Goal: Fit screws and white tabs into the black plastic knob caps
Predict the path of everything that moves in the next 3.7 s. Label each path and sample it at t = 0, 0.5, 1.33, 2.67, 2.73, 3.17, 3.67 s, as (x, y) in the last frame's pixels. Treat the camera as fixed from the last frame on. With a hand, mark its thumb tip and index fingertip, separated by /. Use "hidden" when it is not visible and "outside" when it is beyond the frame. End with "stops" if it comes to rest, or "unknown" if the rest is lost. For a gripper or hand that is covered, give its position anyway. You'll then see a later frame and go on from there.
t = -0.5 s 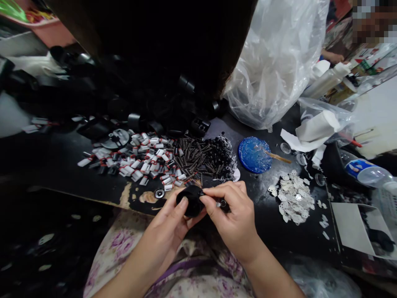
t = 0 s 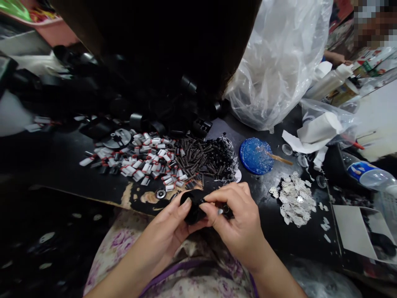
black plastic knob cap: (194, 206) (178, 199) hidden (208, 195) (208, 195) (208, 203) (190, 178)
small metal hand tool with dark handle: (225, 211) (214, 208) (240, 194) (225, 209) (224, 209) (217, 212) (280, 189)
left hand: (193, 195)/(198, 192) (179, 189)/(185, 187) unknown
right hand: (205, 204)/(206, 204) (210, 213)/(201, 202) (228, 196)/(224, 195) (215, 198)/(213, 204) (214, 199)/(212, 205) (215, 204)/(214, 211) (277, 185)/(279, 190)

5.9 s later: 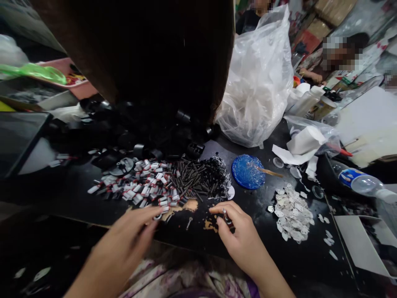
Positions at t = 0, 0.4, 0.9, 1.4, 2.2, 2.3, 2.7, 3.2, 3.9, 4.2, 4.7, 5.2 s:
black plastic knob cap: hidden hidden hidden hidden (145, 140) (134, 150) (131, 229) (150, 233) (140, 214) (147, 213) (162, 225) (150, 204)
small metal hand tool with dark handle: (227, 219) (242, 229) (217, 160) (225, 191) (217, 216) (203, 239) (205, 211) (188, 206) (176, 212) (185, 213) (195, 222) (181, 201)
right hand: (222, 218)/(210, 213) (235, 227)/(224, 223) (210, 174)/(205, 159) (217, 193)/(214, 175) (204, 216)/(195, 209) (191, 237)/(177, 241) (191, 213)/(183, 215) (189, 208)/(189, 209) (177, 216)/(176, 213) (189, 217)/(186, 214) (185, 224)/(176, 225) (183, 203)/(181, 204)

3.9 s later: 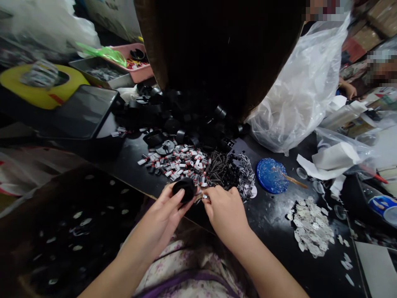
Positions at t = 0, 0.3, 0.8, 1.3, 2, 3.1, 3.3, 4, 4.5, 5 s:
black plastic knob cap: (184, 190) (188, 191) (199, 204) (190, 185) (204, 197) (220, 200) (224, 200) (230, 205) (223, 216) (208, 198)
small metal hand tool with dark handle: (205, 197) (212, 200) (225, 209) (212, 188) (236, 204) (291, 187) (293, 196) (261, 211) (256, 219) (234, 206)
white tab with red end: hidden hidden hidden (205, 186) (219, 196) (282, 181) (274, 185) (241, 202) hidden hidden
left hand: (185, 187)/(188, 181) (192, 189)/(194, 184) (198, 201)/(200, 195) (193, 184)/(191, 180) (203, 194)/(203, 189) (221, 196)/(219, 193) (226, 196)/(225, 193) (231, 201)/(231, 195) (224, 209)/(226, 204) (209, 193)/(213, 190)
right hand: (206, 201)/(204, 198) (215, 204)/(213, 201) (216, 209)/(209, 208) (213, 191)/(211, 191) (223, 198)/(221, 199) (283, 181)/(283, 183) (280, 186)/(278, 190) (245, 205)/(243, 206) (238, 210)/(234, 215) (225, 202)/(227, 204)

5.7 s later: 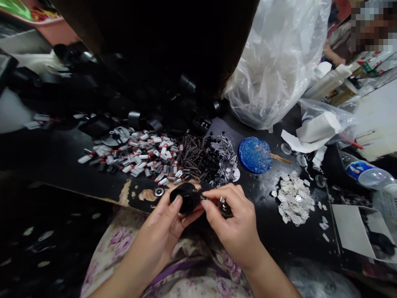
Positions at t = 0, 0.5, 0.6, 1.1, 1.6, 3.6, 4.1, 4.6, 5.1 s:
black plastic knob cap: (185, 199) (189, 207) (189, 207) (176, 197) (187, 210) hidden (204, 195) (205, 200) (196, 199)
small metal hand tool with dark handle: (224, 205) (220, 208) (220, 208) (212, 206) (206, 214) (238, 216) (273, 200) (271, 191) (243, 206)
left hand: (184, 193)/(187, 188) (189, 199)/(191, 194) (190, 198)/(192, 193) (176, 192)/(181, 191) (184, 208)/(188, 199) unknown
right hand: (205, 199)/(202, 198) (201, 202)/(201, 204) (201, 203)/(200, 203) (203, 212)/(194, 198) (205, 220)/(200, 231) (234, 207)/(227, 201) (274, 200)/(268, 189) (263, 188)/(262, 190) (227, 202)/(227, 209)

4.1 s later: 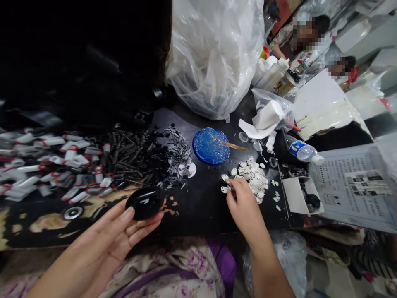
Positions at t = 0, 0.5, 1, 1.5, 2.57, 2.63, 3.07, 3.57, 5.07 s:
black plastic knob cap: (145, 203) (145, 208) (127, 211) (135, 205) (143, 221) (142, 221) (81, 246) hidden hidden
small metal hand tool with dark handle: (231, 189) (229, 181) (190, 205) (170, 222) (154, 247) (153, 248) (140, 235) (116, 226) (105, 182)
flat silvery teardrop plate: hidden hidden (164, 208) (150, 217) (147, 221) (145, 221) (90, 251) hidden hidden
left hand: (137, 204)/(145, 198) (131, 207)/(149, 203) (114, 209)/(138, 205) (124, 206)/(133, 208) (141, 219)/(134, 216) (139, 220)/(132, 217) (83, 242)/(80, 229) outside (3, 195)/(13, 179)
right hand: (232, 189)/(226, 180) (221, 179)/(221, 181) (170, 205)/(170, 214) (161, 220)/(153, 220) (151, 229)/(142, 232) (148, 234)/(139, 236) (115, 239)/(97, 231) (86, 242)/(72, 230) (103, 183)/(101, 181)

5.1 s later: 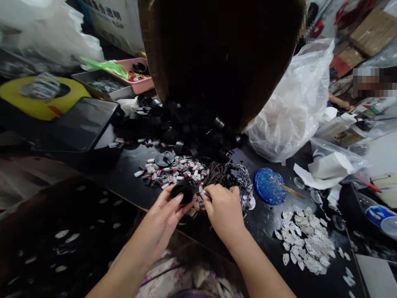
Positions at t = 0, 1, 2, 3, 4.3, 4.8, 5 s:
black plastic knob cap: (184, 193) (195, 197) (208, 198) (230, 209) (221, 226) (221, 220) (219, 217)
small metal hand tool with dark handle: (207, 195) (229, 202) (301, 201) (273, 214) (258, 220) (245, 220) (247, 228)
white tab with red end: hidden (210, 199) (292, 193) (250, 205) hidden hidden hidden
left hand: (185, 191)/(184, 183) (197, 195)/(198, 189) (209, 196)/(206, 191) (232, 206)/(233, 202) (223, 222)/(226, 217) (220, 216)/(222, 209) (219, 213)/(222, 205)
right hand: (206, 196)/(205, 194) (218, 199)/(216, 201) (288, 194)/(289, 197) (256, 203)/(256, 208) (246, 217)/(241, 219) (240, 216)/(241, 216) (237, 220)/(234, 222)

